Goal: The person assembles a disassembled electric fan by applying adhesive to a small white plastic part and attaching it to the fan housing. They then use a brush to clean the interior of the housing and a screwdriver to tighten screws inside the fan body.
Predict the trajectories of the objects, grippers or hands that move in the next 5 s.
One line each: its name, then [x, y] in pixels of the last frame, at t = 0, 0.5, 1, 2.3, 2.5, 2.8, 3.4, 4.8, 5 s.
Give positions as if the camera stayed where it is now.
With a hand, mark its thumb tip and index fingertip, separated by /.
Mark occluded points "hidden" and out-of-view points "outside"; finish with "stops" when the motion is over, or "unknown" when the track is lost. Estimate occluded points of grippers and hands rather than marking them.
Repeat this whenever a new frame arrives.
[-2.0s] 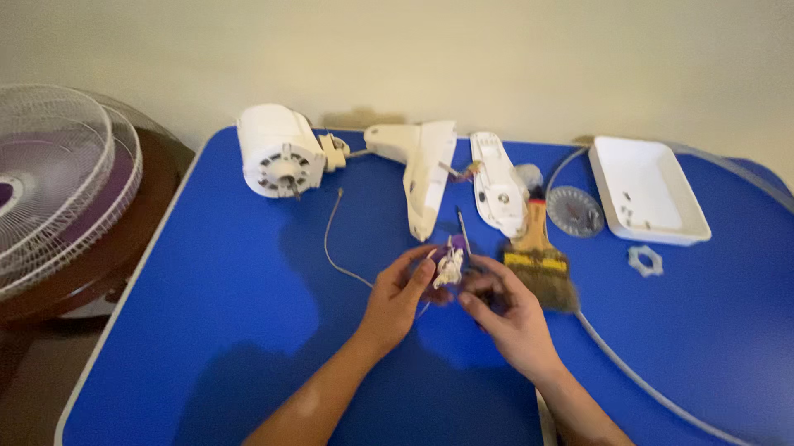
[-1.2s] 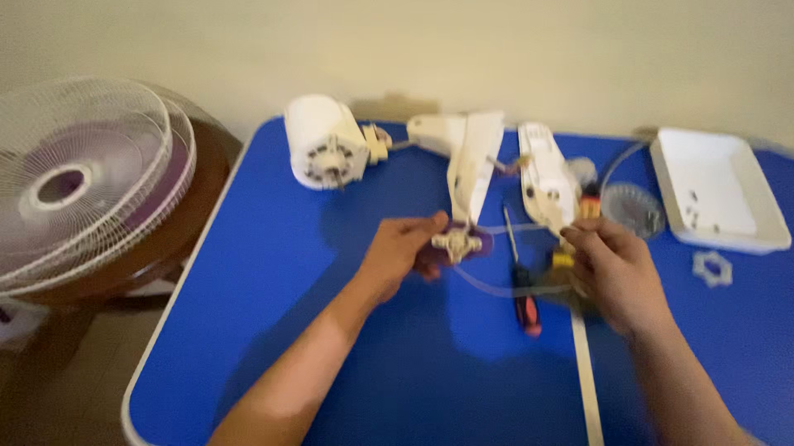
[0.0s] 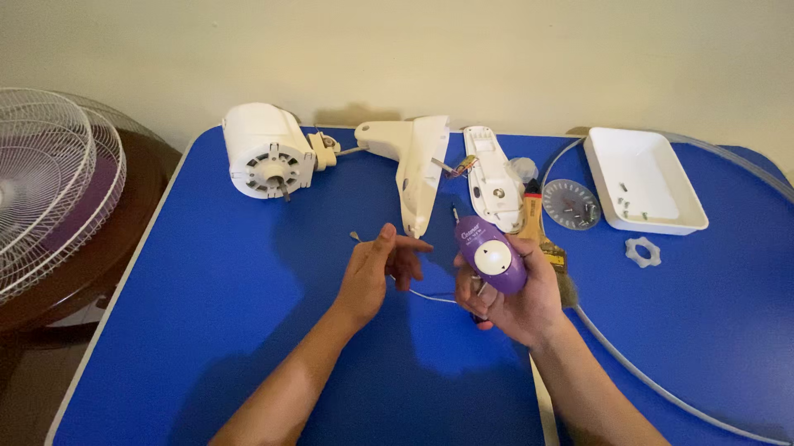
purple oval switch plate with pull cord: [491, 255] [490, 254] [487, 253] [393, 227] [364, 217] [373, 226] [409, 228] [377, 204] [326, 171]
left hand: [385, 226]/[428, 254] [397, 232]/[434, 255] [403, 234]/[436, 258] [375, 220]/[396, 225] [345, 208]/[366, 212] [354, 216]/[382, 222] [404, 217]/[411, 216] [368, 194]/[383, 199] [321, 175]/[336, 172]
right hand: [514, 235]/[460, 262] [512, 237]/[459, 258] [508, 235]/[457, 258] [417, 246]/[424, 223] [425, 202]/[434, 194] [403, 180]/[406, 192] [466, 180]/[455, 176] [432, 205]/[425, 194] [423, 227]/[449, 204]

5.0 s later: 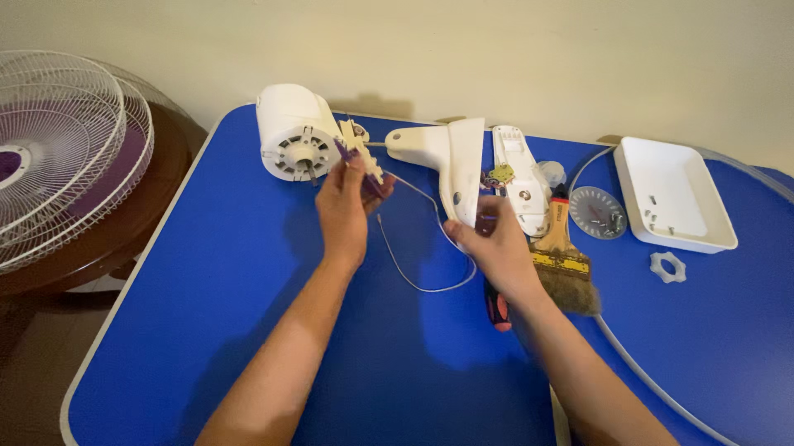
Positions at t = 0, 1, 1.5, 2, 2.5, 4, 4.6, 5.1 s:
purple oval switch plate with pull cord: [357, 157] [295, 159] [417, 226] [433, 226] [433, 221] [442, 225] [445, 223] [451, 223]
left hand: [353, 161]/[366, 160] [277, 152]/[298, 152] [413, 220]/[424, 218] [430, 210]/[442, 223] [425, 199]/[444, 209] [438, 205]/[441, 219] [444, 204]/[440, 212] [445, 199]/[449, 214]
right hand: [451, 222]/[477, 201] [520, 209]/[507, 217] [481, 213]/[472, 211] [477, 224]/[470, 222] [519, 211]/[515, 209] [484, 232]/[486, 226] [477, 227]/[485, 201] [478, 224]/[472, 203]

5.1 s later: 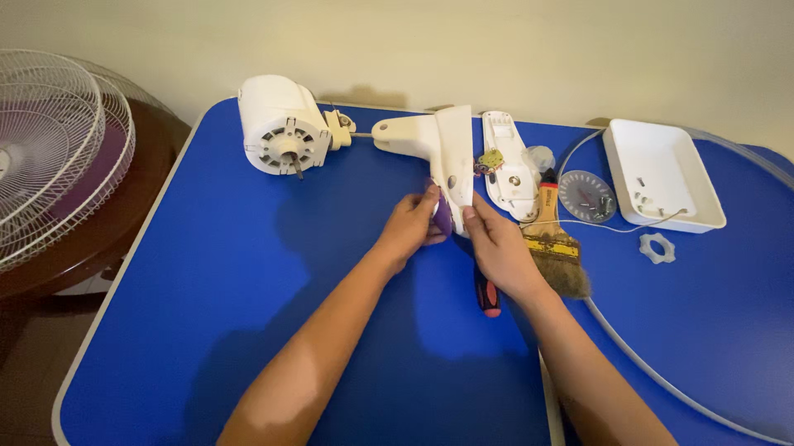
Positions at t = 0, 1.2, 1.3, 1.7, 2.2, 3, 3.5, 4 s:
purple oval switch plate with pull cord: [440, 211] [429, 209] [418, 214] [418, 210] [417, 221] [415, 227] stops
white plastic fan housing: [450, 156] [442, 147] [435, 148] [428, 151] [426, 160] [431, 165] [425, 166] [422, 167]
left hand: [433, 187]/[439, 202] [418, 188]/[442, 205] [401, 184]/[434, 194] [391, 183]/[431, 191] [391, 185]/[427, 193] [391, 188]/[425, 198] [374, 184]/[420, 205] [371, 184]/[420, 203]
right hand: [467, 211]/[461, 190] [446, 227]/[441, 204] [430, 241]/[424, 213] [419, 246]/[416, 217] [438, 166]/[431, 177] [454, 171]/[438, 170] stops

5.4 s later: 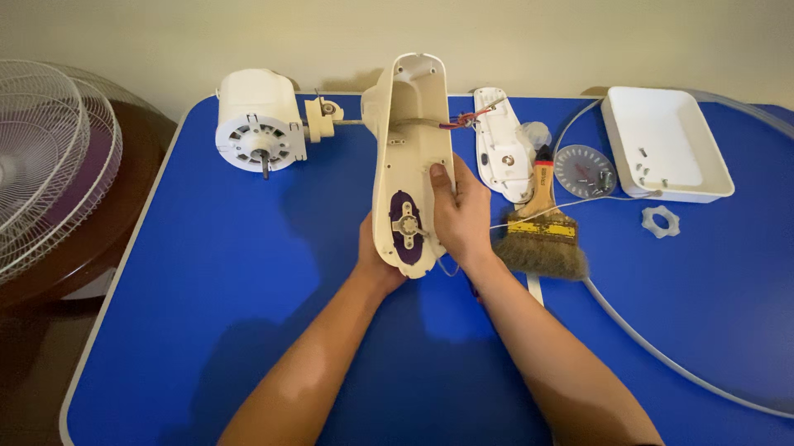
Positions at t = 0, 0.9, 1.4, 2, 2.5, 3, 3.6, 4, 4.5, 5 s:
left hand: [392, 200]/[420, 191] [389, 204]/[409, 193] [363, 192]/[418, 191] [387, 215]/[423, 210] [382, 207]/[423, 201] [378, 201]/[414, 202] [369, 210]/[405, 203] [367, 207]/[405, 204] [373, 206]/[410, 212] [365, 207]/[405, 207]
right hand: [438, 165]/[437, 150] [440, 165]/[437, 149] [440, 167]/[439, 151] [437, 170]/[436, 151] [439, 166]/[438, 147] [437, 167]/[439, 143] [432, 166]/[437, 146] [415, 176]/[436, 142] [424, 245]/[432, 238] [434, 188]/[452, 180]

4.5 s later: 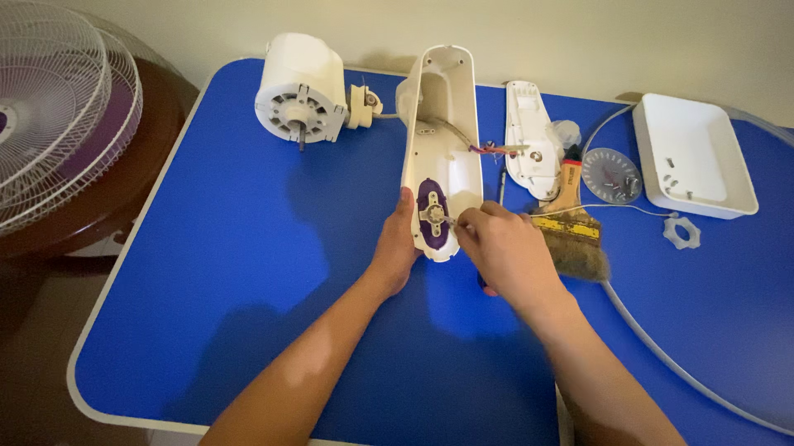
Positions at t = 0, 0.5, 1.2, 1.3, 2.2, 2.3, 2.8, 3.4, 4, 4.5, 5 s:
left hand: [404, 190]/[438, 200] [397, 190]/[432, 195] [390, 194]/[431, 187] [391, 194]/[431, 187] [399, 196]/[431, 190] [400, 198]/[431, 191] [402, 199]/[435, 197] [406, 201]/[437, 200] [402, 203]/[435, 207] [411, 199]/[443, 229] [408, 199]/[446, 223]
right hand: [457, 233]/[464, 227] [476, 176]/[493, 171] [462, 162]/[461, 154] [461, 163]/[460, 153] [467, 159]/[458, 158] [467, 158]/[459, 154] [471, 158]/[462, 154] [471, 161]/[463, 163] [473, 160]/[465, 160] [481, 159]/[476, 161] [483, 158]/[481, 147]

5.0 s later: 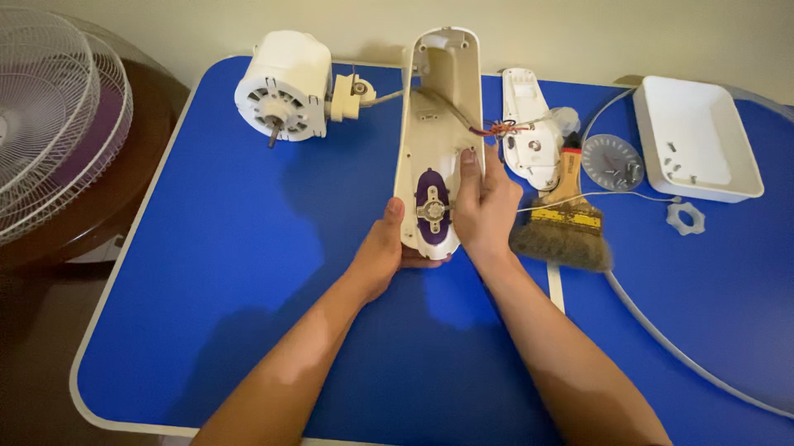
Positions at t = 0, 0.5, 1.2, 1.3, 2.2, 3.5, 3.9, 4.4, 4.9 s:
white plastic fan housing: [440, 139] [442, 141] [443, 133] [441, 135] [446, 135] [451, 136] [453, 135] [466, 126] [478, 124]
left hand: [395, 198]/[438, 221] [397, 203]/[427, 212] [410, 209]/[434, 208] [410, 210]/[436, 208] [409, 211]/[433, 208] [412, 219]/[430, 209] [404, 207]/[434, 207] [400, 196]/[438, 206] [419, 204]/[438, 192]
right hand: [469, 154]/[468, 143] [468, 156]/[467, 145] [467, 148]/[458, 145] [467, 147]/[457, 143] [470, 149]/[462, 142] [476, 150]/[462, 147] [478, 149]/[459, 150] [487, 147]/[465, 148] [491, 149]/[470, 147]

